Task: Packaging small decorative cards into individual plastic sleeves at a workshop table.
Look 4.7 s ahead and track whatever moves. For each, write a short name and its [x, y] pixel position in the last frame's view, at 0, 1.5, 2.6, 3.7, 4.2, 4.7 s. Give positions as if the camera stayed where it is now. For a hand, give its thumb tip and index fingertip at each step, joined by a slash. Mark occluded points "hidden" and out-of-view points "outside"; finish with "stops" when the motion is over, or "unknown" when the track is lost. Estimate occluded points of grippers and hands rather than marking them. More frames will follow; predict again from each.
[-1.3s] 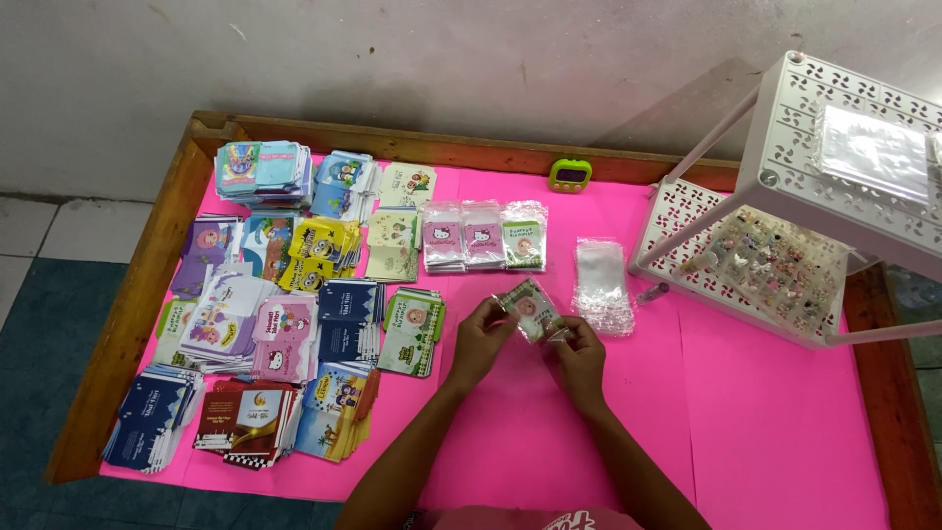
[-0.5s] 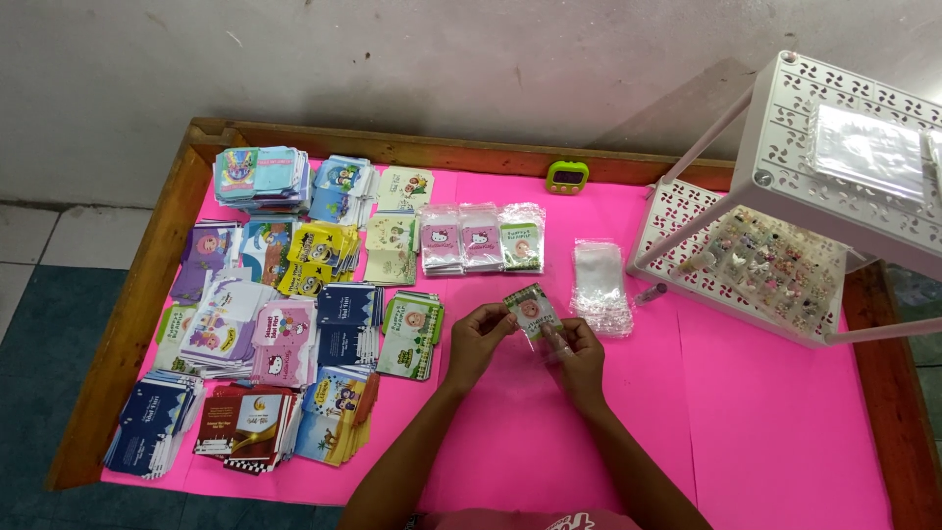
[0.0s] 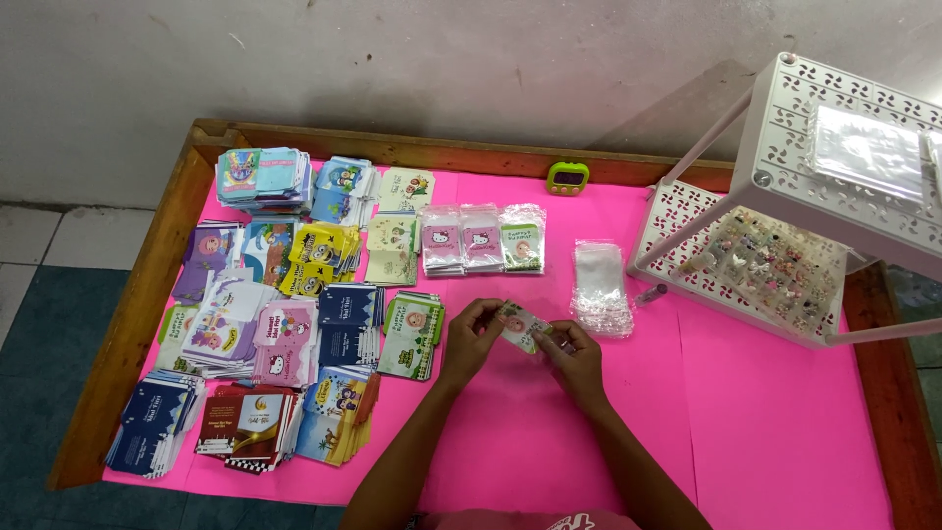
green cartoon card in clear sleeve: [523, 328] [543, 260] [518, 245] stops
left hand: [505, 315]/[505, 306] [508, 313]/[509, 305] [446, 319]/[419, 304] [411, 310]/[412, 309] [406, 314]/[408, 312] [420, 318]/[415, 314]
right hand: [533, 337]/[542, 333] [556, 277]/[568, 271] [513, 346]/[515, 340] stops

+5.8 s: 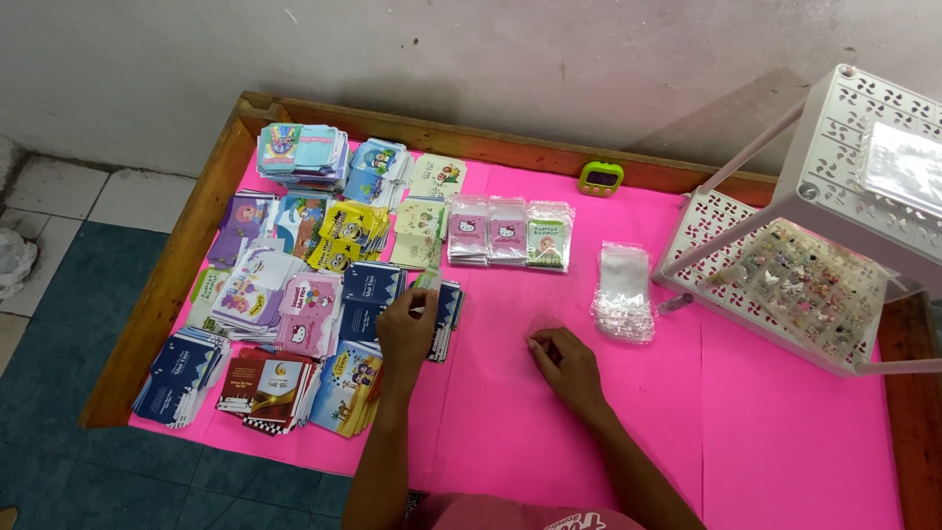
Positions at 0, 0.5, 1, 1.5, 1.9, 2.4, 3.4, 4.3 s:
unfolded green card with white back: [427, 291] [552, 323] [549, 337] [546, 335] [526, 327] [536, 329] stops
small purple pen-like tool: [674, 303] [674, 303] [674, 303] [674, 303] [674, 303] [674, 303] [565, 332] [572, 333]
left hand: [433, 293]/[429, 294] [553, 337]/[546, 337] [529, 318]/[523, 296] [518, 315]/[523, 314] [499, 314]/[524, 312] [537, 354]/[550, 336] [542, 337]/[545, 332] [537, 334]/[542, 321]
right hand: [530, 346]/[534, 342] [577, 334]/[558, 326] [569, 323]/[561, 338] [569, 342]/[571, 335] [552, 354]/[541, 346] [655, 301]/[699, 300] [556, 338]/[567, 326] [560, 328]/[566, 316]

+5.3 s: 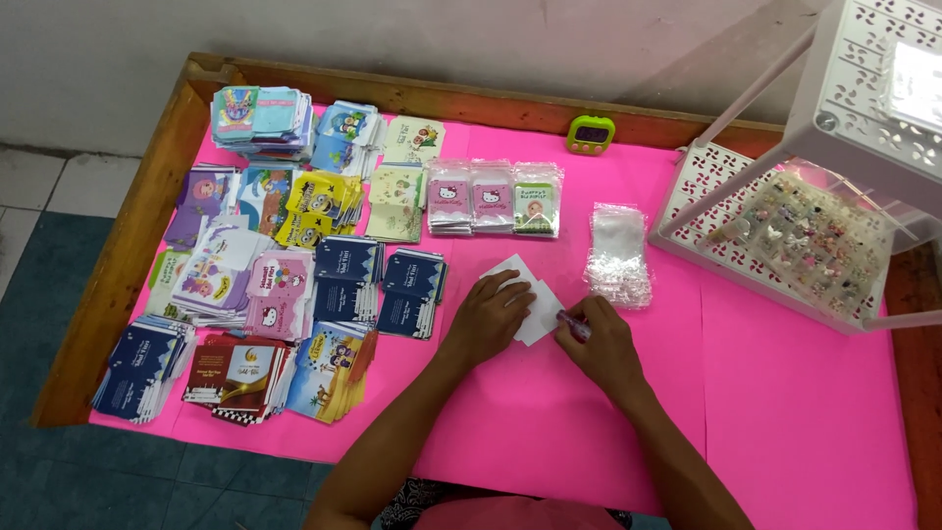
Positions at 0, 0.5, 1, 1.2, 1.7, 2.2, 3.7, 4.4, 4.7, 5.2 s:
small purple pen-like tool: [574, 325] [559, 340] [545, 346] [561, 321] [546, 299] [547, 306] [539, 298] [550, 315] [527, 362] [534, 359]
right hand: [560, 323]/[570, 317] [549, 339]/[557, 330] [537, 346]/[541, 338] [555, 320]/[563, 313] [542, 296]/[552, 289] [542, 303]/[553, 295] [534, 293]/[546, 287] [544, 313]/[558, 304] [522, 354]/[531, 351] [529, 353]/[539, 345]

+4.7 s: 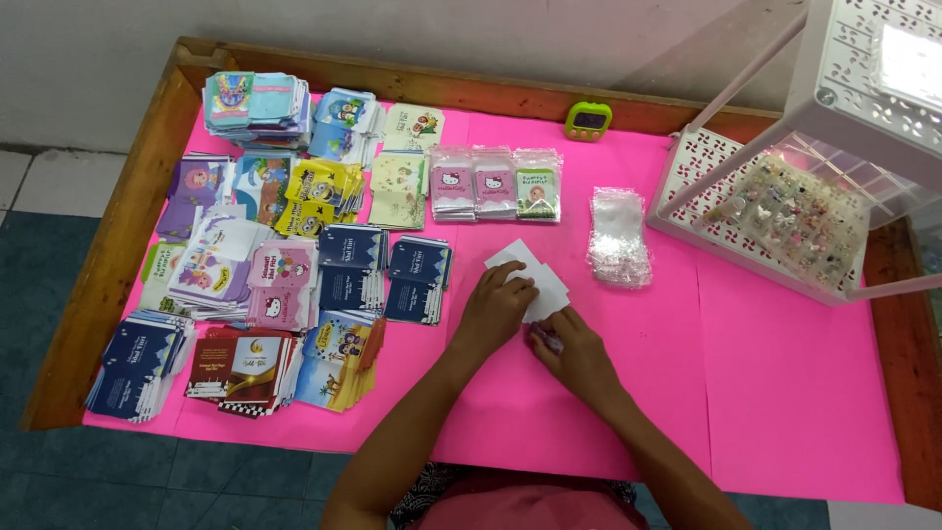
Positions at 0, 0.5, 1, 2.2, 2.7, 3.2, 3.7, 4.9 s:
small purple pen-like tool: [546, 339] [551, 335] [553, 270] [546, 337] [562, 326] [558, 281] [555, 279] [567, 289]
right hand: [532, 336]/[540, 332] [538, 334]/[547, 326] [539, 265]/[549, 262] [534, 336]/[540, 330] [544, 327]/[553, 318] [544, 281]/[555, 274] [541, 277]/[552, 272] [551, 288]/[562, 281]

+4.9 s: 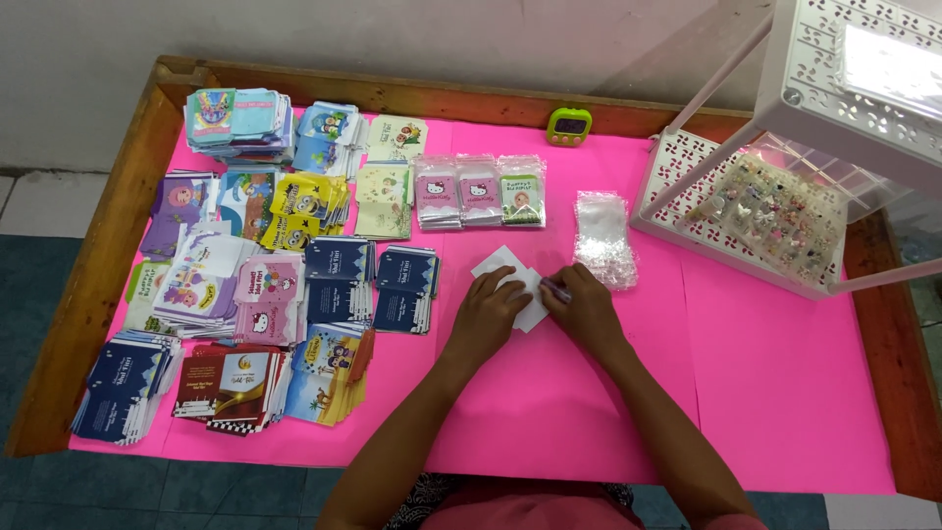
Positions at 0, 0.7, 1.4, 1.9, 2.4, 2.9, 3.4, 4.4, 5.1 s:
small purple pen-like tool: [556, 291] [540, 273] [560, 323] [564, 306] [551, 291] [553, 328] [656, 271] [660, 255] [660, 255]
left hand: [515, 300]/[529, 297] [517, 299]/[530, 295] [519, 301]/[526, 273] [519, 301]/[527, 289] [518, 303]/[528, 290] [517, 302]/[526, 289] [513, 307]/[537, 295] [522, 326]/[527, 305] [521, 323]/[523, 314]
right hand: [541, 291]/[551, 284] [527, 273]/[537, 268] [545, 323]/[553, 314] [547, 306]/[557, 299] [536, 290]/[548, 282] [538, 328]/[545, 319] [636, 260]/[647, 249] [549, 320]/[554, 307] [546, 319]/[554, 317]

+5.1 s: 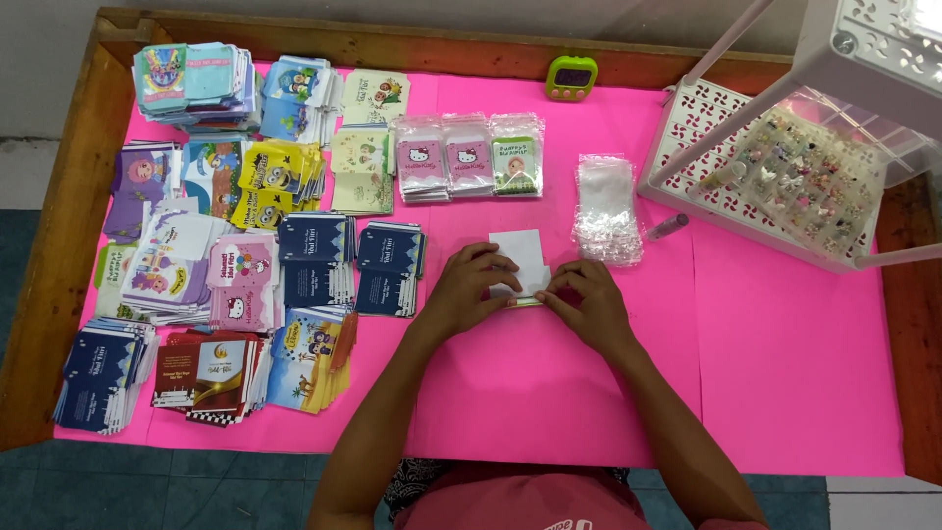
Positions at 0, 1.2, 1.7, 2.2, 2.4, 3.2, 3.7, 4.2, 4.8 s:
left hand: [515, 301]/[517, 292] [514, 306]/[520, 303] [501, 310]/[521, 305] [493, 306]/[519, 300] stops
right hand: [541, 296]/[550, 295] [539, 300]/[550, 287] [541, 301]/[552, 291] [528, 308]/[540, 326] [511, 315]/[529, 334] [524, 313]/[539, 331] [548, 312]/[563, 329] [524, 314]/[540, 329] [501, 316]/[517, 332]

